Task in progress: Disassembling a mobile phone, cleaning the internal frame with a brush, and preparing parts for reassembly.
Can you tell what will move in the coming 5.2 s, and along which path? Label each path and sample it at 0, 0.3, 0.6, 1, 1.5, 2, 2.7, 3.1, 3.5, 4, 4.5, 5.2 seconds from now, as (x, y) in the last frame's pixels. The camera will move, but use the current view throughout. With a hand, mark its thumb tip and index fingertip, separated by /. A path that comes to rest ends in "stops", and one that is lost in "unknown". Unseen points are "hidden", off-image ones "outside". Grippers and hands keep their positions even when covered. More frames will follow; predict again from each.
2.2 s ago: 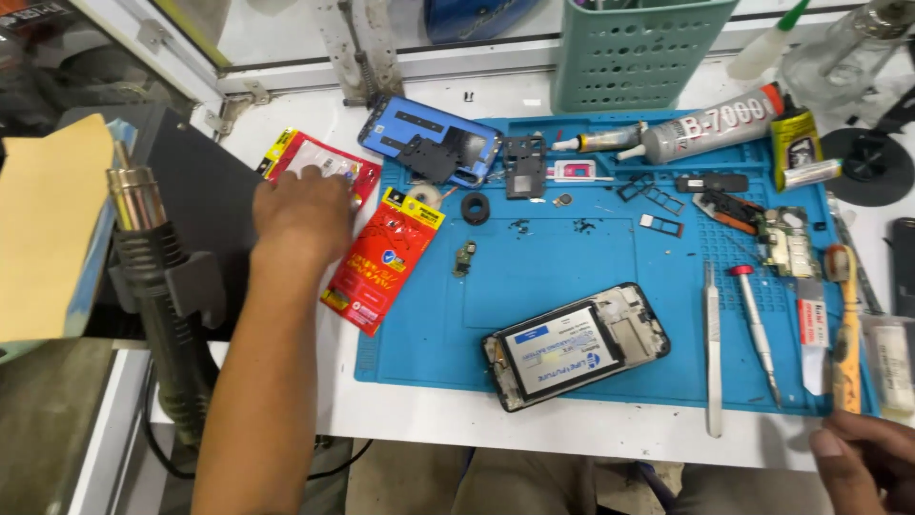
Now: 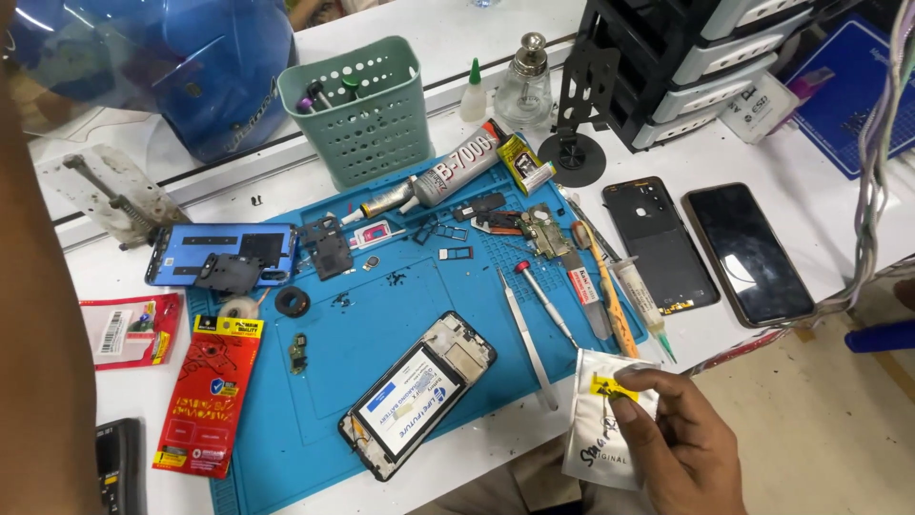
silver anti-static pouch with yellow sticker: (610, 419) (609, 414) (615, 395) (583, 440) (569, 441) (508, 344) (429, 343) (436, 354) (448, 365) (437, 384) (436, 386) (449, 396)
scissors with black and green handles: hidden hidden (542, 368) (588, 448) (593, 360) (571, 317) (579, 415) (549, 431) (548, 424) (555, 426) (554, 428) (547, 437)
right hand: (622, 401)/(619, 383) (625, 401)/(616, 382) (660, 394)/(629, 377) (636, 450)/(615, 457) (620, 434)/(588, 439) (557, 389)/(536, 380) (593, 493)/(584, 483) (606, 477)/(572, 488) (573, 498)/(585, 505) (583, 511)/(589, 512) (584, 508)/(585, 510) outside

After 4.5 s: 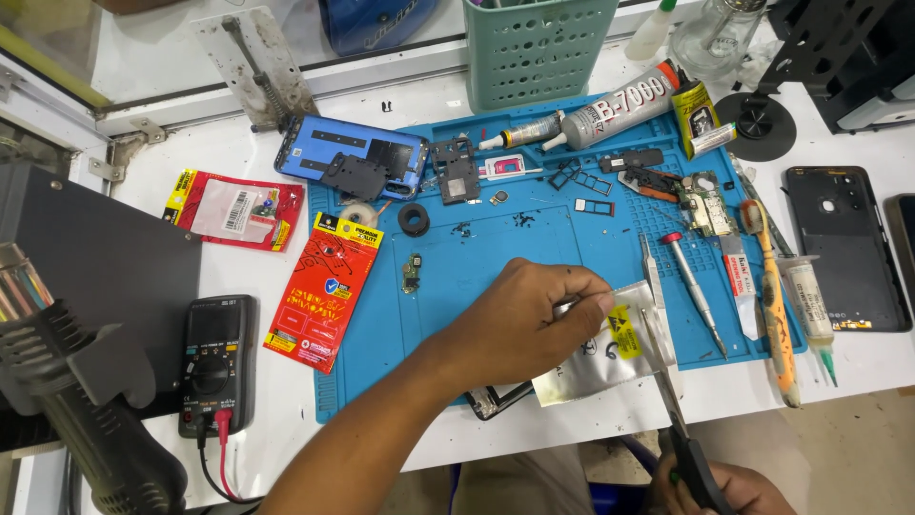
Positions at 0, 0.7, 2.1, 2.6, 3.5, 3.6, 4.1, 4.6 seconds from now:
silver anti-static pouch with yellow sticker: (600, 345) (608, 359) (609, 363) (665, 429) (644, 398) (642, 391) (628, 351) (614, 316)
scissors with black and green handles: (675, 418) (672, 426) (669, 452) (724, 450) (846, 208) (845, 200) (838, 192) (847, 189)
left hand: (608, 301)/(601, 334) (619, 315)/(623, 338) (625, 317)/(627, 341) (673, 379)/(663, 385) (656, 367)/(643, 378) (654, 359)/(642, 371) (633, 316)/(630, 328) (612, 283)/(615, 286)
right hand: (678, 504)/(676, 506) (678, 514)/outside outside (706, 504)/(741, 513) (840, 242)/(899, 273) (823, 243)/(891, 274) (829, 236)/(879, 268) (700, 311)/(676, 301)

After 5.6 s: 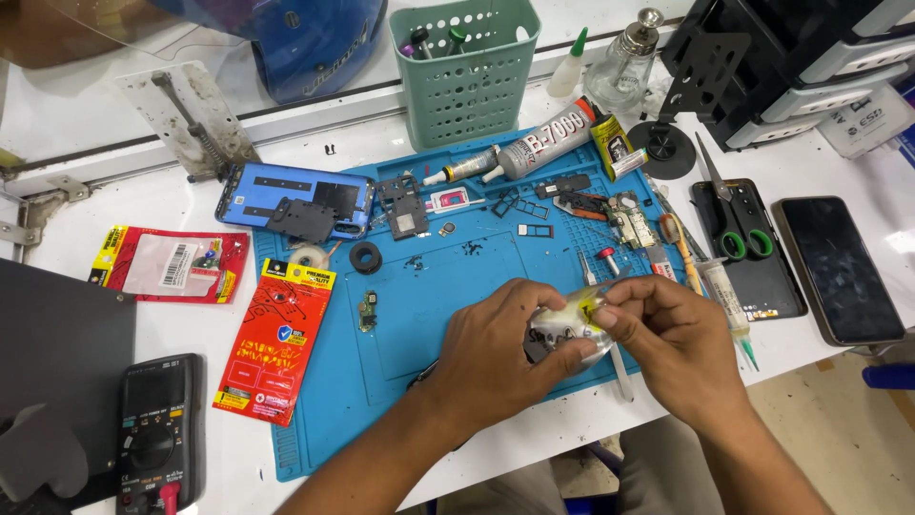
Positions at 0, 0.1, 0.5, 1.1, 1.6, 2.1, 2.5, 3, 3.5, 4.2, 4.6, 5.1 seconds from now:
silver anti-static pouch with yellow sticker: (568, 328) (568, 328) (570, 333) (576, 335) (574, 330) (563, 326) (552, 298) (492, 224) (499, 223) (601, 334) (686, 375) (900, 189)
thin small flex cable: hidden hidden hidden hidden hidden hidden (604, 320) (595, 275) (587, 234) stops
left hand: (588, 344)/(561, 304) (581, 339)/(563, 312) (573, 331)/(569, 328) (576, 340)/(574, 335) (565, 315)/(576, 313) (557, 302)/(560, 301) (534, 284)/(543, 274) (479, 252)/(480, 211) (487, 260)/(490, 215) (553, 308)/(554, 264) (571, 330)/(575, 299) (537, 325)/(502, 287)
right hand: (599, 314)/(602, 306) (598, 318)/(618, 312) (598, 346)/(601, 316) (584, 369)/(583, 341) (567, 370)/(561, 325) (587, 369)/(581, 339) (628, 352)/(619, 332) (619, 283)/(609, 264) (632, 241)/(622, 228) (626, 341)/(622, 323) (703, 384)/(706, 366) (908, 221)/outside

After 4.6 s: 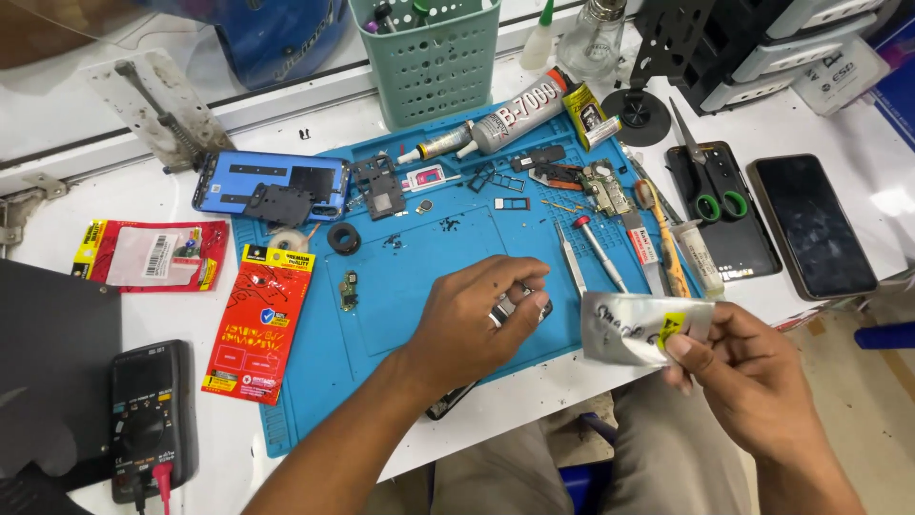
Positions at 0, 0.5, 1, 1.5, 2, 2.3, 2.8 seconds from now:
silver anti-static pouch with yellow sticker: (643, 330) (861, 143) (822, 152) stops
opened phone frame with battery: (479, 348) (479, 348) (471, 323) (473, 319) (459, 318) (471, 317) (476, 324)
left hand: (537, 297)/(541, 267) (510, 297)/(475, 262) (508, 369)/(465, 302) (512, 372)/(476, 293) (504, 360)/(465, 293) (509, 367)/(470, 296) (525, 342)/(473, 293)
right hand: (676, 346)/(678, 328) (876, 176)/(886, 158) (822, 227)/(819, 221) (651, 241)/(642, 223) (571, 208)/(566, 206) (562, 192)/(574, 199) (555, 199)/(557, 211)

